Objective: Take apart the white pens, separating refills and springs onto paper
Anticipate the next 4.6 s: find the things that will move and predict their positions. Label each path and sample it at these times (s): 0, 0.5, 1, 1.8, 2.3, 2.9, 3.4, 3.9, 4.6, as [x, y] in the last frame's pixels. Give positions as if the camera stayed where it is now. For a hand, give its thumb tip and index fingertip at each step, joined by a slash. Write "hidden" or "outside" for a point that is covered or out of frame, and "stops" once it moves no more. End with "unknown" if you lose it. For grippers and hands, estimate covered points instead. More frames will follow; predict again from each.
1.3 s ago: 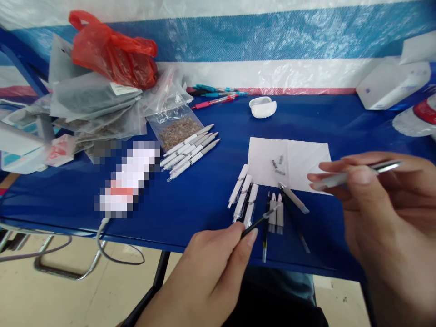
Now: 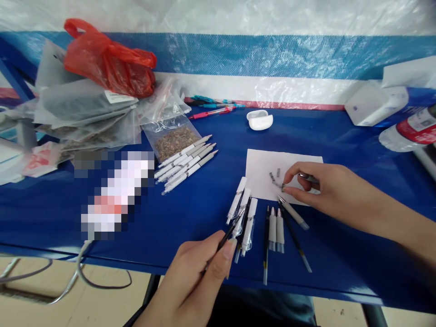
grey pen grip with metal tip: [309, 178] [310, 177] [312, 177] [300, 183] [292, 183] [326, 203] [331, 209] [318, 191] [292, 214]
white pen barrel with black refill: hidden [225, 238] [225, 237] [225, 236] [224, 239] [234, 247] stops
small metal spring: hidden hidden hidden [268, 187] [267, 196] [263, 219] [263, 224] [252, 229] [253, 231]
right hand: [280, 187]/[284, 188] [274, 187]/[290, 193] [277, 191]/[285, 188] [269, 188]/[268, 187] [261, 191]/[269, 195] [256, 224]/[261, 218] [260, 227]/[263, 223] [294, 179]/[269, 197] [276, 201]/[267, 228]

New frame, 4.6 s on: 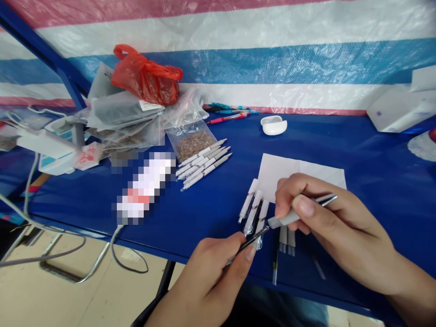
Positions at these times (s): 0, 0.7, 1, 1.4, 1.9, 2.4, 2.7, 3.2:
grey pen grip with metal tip: [302, 211] [255, 239] [253, 242] [254, 239] [260, 244] [261, 247] [257, 246] [259, 243]
white pen barrel with black refill: [247, 243] [232, 255] [232, 255] [233, 257] [238, 259] [235, 260] [234, 260] [236, 269]
left hand: [250, 247]/[250, 270] [255, 252]/[254, 260] [254, 255]/[249, 268] [255, 248]/[245, 271] [254, 250]/[247, 274] [256, 254]/[252, 274] [258, 253]/[255, 274] [257, 255]/[257, 274]
right hand: [286, 196]/[277, 223] [250, 247]/[242, 246] [241, 250]/[249, 249] [249, 245]/[255, 243] [252, 239]/[264, 250] [248, 238]/[273, 258] [245, 250]/[264, 253] [244, 244]/[277, 257]

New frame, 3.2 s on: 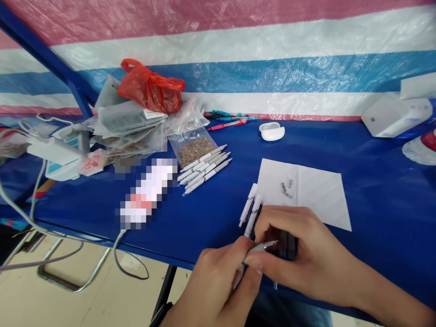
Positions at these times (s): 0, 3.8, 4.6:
grey pen grip with metal tip: [260, 249] [232, 197] [232, 197]
white pen barrel with black refill: [238, 275] [200, 213] [200, 213]

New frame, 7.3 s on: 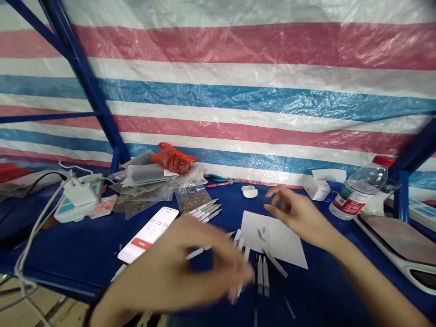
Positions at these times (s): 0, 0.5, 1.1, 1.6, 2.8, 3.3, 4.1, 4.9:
white pen barrel: [236, 238] [236, 238] [230, 253] [243, 221] [248, 217] [250, 221] [249, 218] [236, 206]
black ink refill: [286, 302] [286, 302] [286, 302] [286, 302] [286, 302] [287, 286] [272, 201] [239, 189]
right hand: [266, 203]/[269, 201] [265, 231]/[265, 232] [271, 237]/[264, 228] [261, 219]/[262, 216] [279, 250]/[287, 257] [296, 294]/[292, 301] [256, 212]/[256, 216] [249, 206]/[246, 207]

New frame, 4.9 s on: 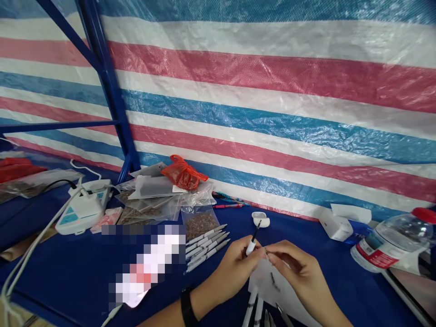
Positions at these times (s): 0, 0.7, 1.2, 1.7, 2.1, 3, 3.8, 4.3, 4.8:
white pen barrel: [251, 247] [254, 255] [256, 260] [257, 262] [258, 262] [258, 263] [257, 262] [260, 265] [262, 262]
black ink refill: [257, 230] [274, 256] [275, 265] stops
left hand: [269, 248]/[257, 260] [268, 254]/[242, 264] [271, 262]/[245, 270] [271, 265]/[245, 273] [271, 264]/[245, 272] [272, 266]/[244, 272] [271, 265]/[243, 273] [273, 268]/[249, 280] [277, 264]/[252, 276]
right hand: [267, 254]/[263, 252] [294, 264]/[297, 263] [294, 266]/[297, 265] [292, 268]/[298, 266] [297, 267]/[303, 270] [298, 270]/[302, 273] [281, 268]/[284, 268] [278, 273]/[282, 271] [280, 264]/[286, 266]

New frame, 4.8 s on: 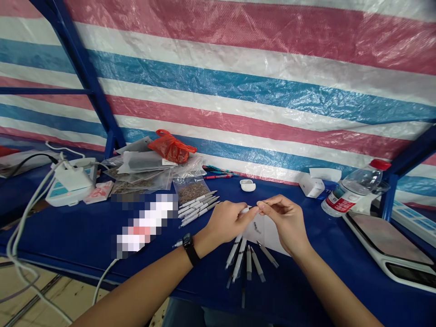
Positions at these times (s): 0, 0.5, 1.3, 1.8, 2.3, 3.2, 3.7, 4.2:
grey pen grip with metal tip: [268, 254] [268, 254] [268, 254] [268, 254] [268, 254] [266, 189] [281, 194] [268, 197]
left hand: [257, 209]/[236, 220] [259, 209]/[232, 220] [258, 202]/[227, 216] [255, 202]/[225, 214] [256, 204]/[224, 216] [256, 206]/[226, 217] [257, 206]/[227, 218] [259, 209]/[230, 222]
right hand: [257, 203]/[263, 208] [252, 207]/[256, 207] [269, 222]/[267, 217] unknown

